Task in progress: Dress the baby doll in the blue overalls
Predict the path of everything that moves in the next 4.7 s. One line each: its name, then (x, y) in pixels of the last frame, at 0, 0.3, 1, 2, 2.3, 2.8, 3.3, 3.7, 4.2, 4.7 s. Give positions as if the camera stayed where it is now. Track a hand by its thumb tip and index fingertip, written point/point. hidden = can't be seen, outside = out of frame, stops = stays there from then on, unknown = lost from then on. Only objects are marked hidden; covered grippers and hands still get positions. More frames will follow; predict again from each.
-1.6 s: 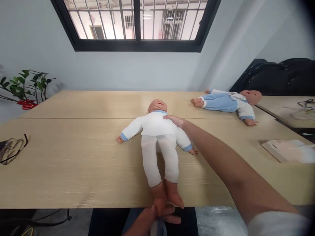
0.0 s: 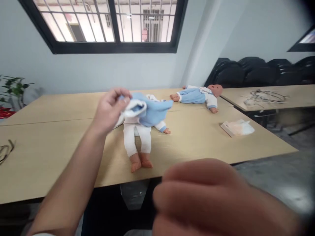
blue doll overalls: (148, 111) (142, 133) (142, 132) (146, 132) (145, 139) (142, 144) stops
left hand: (130, 97)/(127, 95) (125, 156)/(127, 156) (135, 122)/(136, 120) (132, 119)/(131, 122) (138, 125)/(138, 125) (130, 117)/(131, 112) (131, 119)/(134, 118) (139, 126)/(133, 129) (141, 135)/(140, 127) (138, 128)/(139, 126)
right hand: (151, 199)/(169, 217) (165, 126)/(168, 119) (159, 115)/(157, 112) (162, 120)/(161, 118) (151, 126)/(151, 126) (138, 119)/(136, 119) (137, 129)/(138, 123) (141, 118)/(141, 121) (141, 126)/(142, 127) (141, 141)/(137, 135)

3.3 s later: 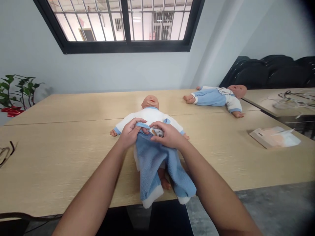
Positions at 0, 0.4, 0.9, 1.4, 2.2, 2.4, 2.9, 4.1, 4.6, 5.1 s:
baby doll in white top: (150, 117) (150, 117) (150, 117) (150, 117) (150, 117) (150, 117) (150, 117) hidden (152, 126) (154, 126)
blue doll overalls: (157, 157) (158, 156) (159, 153) (157, 156) (159, 149) (161, 147) (161, 150) (169, 194) (158, 190) (143, 186)
left hand: (143, 125)/(146, 123) (152, 134)/(145, 137) (156, 146)/(153, 135) (152, 136)/(152, 134) (153, 135)/(155, 132) (157, 154)/(159, 138) (152, 147)/(157, 137) (143, 215)/(149, 215) (128, 185)/(129, 177) (114, 183)/(112, 185)
right hand: (150, 137)/(150, 130) (156, 124)/(156, 128) (155, 134)/(156, 135) (156, 154)/(150, 145) (156, 151)/(150, 142) (157, 144)/(152, 139) (156, 147)/(150, 141) unknown

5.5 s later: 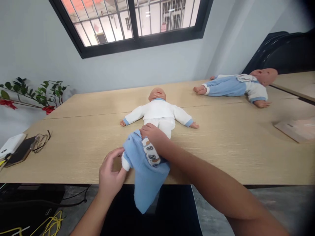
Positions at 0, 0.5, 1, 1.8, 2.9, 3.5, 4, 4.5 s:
baby doll in white top: (159, 116) (160, 114) (162, 111) (159, 112) (163, 112) (161, 110) (160, 109) (154, 106)
blue doll overalls: (147, 167) (151, 163) (156, 154) (159, 125) (161, 132) (161, 131) (159, 133) (155, 132)
left hand: (126, 159)/(124, 150) (134, 154)/(128, 143) (138, 143)/(131, 137) (137, 148)/(129, 145) (160, 111)/(159, 107) (156, 105)/(159, 110) (163, 97)/(162, 95) (163, 109)/(161, 116)
right hand: (140, 139)/(140, 140) (144, 133)/(142, 135) (148, 127)/(148, 130) (176, 102)/(176, 101) (174, 108)/(171, 106) (173, 108)/(168, 107) (171, 110)/(167, 107) (164, 122)/(164, 118)

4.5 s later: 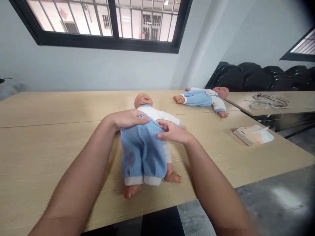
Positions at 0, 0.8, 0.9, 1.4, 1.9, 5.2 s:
baby doll in white top: (147, 119) (147, 119) (147, 119) (147, 119) (147, 119) (152, 115)
blue doll overalls: (144, 147) (140, 141) (141, 143) (142, 140) (144, 146) (161, 143)
left hand: (153, 121)/(150, 127) (150, 123)/(153, 123) (151, 133)/(152, 130) (152, 120)/(155, 117) (153, 135)/(153, 133) (152, 142)/(165, 142)
right hand: (155, 135)/(152, 130) (150, 134)/(151, 134) (152, 127)/(150, 130) (152, 130)/(149, 123) (156, 126)/(153, 122) (158, 122)/(153, 125)

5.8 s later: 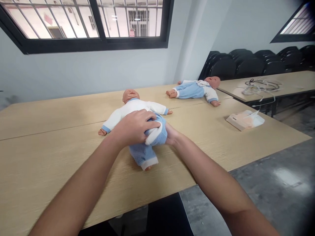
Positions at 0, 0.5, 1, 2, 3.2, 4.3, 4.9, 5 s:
baby doll in white top: (138, 109) (137, 108) (138, 110) (139, 110) (141, 111) (142, 116) stops
blue doll overalls: (152, 136) (151, 136) (152, 143) (157, 133) (159, 125) (150, 133) stops
left hand: (146, 131)/(158, 128) (143, 127)/(153, 125) (152, 135)/(161, 131) (151, 134)/(155, 129) (156, 138)/(158, 132) (129, 114)/(130, 123) (136, 122)/(139, 126) (136, 123)/(139, 128)

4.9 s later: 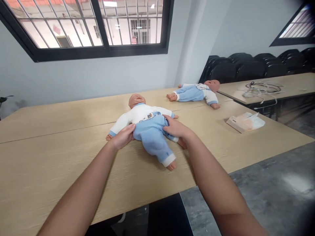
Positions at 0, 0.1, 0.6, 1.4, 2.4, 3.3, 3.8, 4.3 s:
baby doll in white top: (144, 118) (144, 118) (143, 118) (141, 120) (137, 121) (139, 124) (142, 125) (139, 126)
blue doll overalls: (153, 133) (152, 133) (150, 133) (147, 134) (143, 130) (144, 138) (147, 144) (147, 144)
left hand: (136, 124)/(140, 128) (137, 125)/(140, 129) (129, 121)/(128, 120) (133, 126)/(133, 129) (131, 127)/(129, 126) (155, 144)/(149, 151) (179, 179)/(181, 164) (169, 177)/(166, 169)
right hand: (164, 128)/(161, 115) (164, 128)/(161, 115) (164, 128)/(159, 116) (162, 168)/(166, 156) (184, 149)/(184, 162) (144, 185)/(148, 178) (178, 132)/(176, 132) unknown

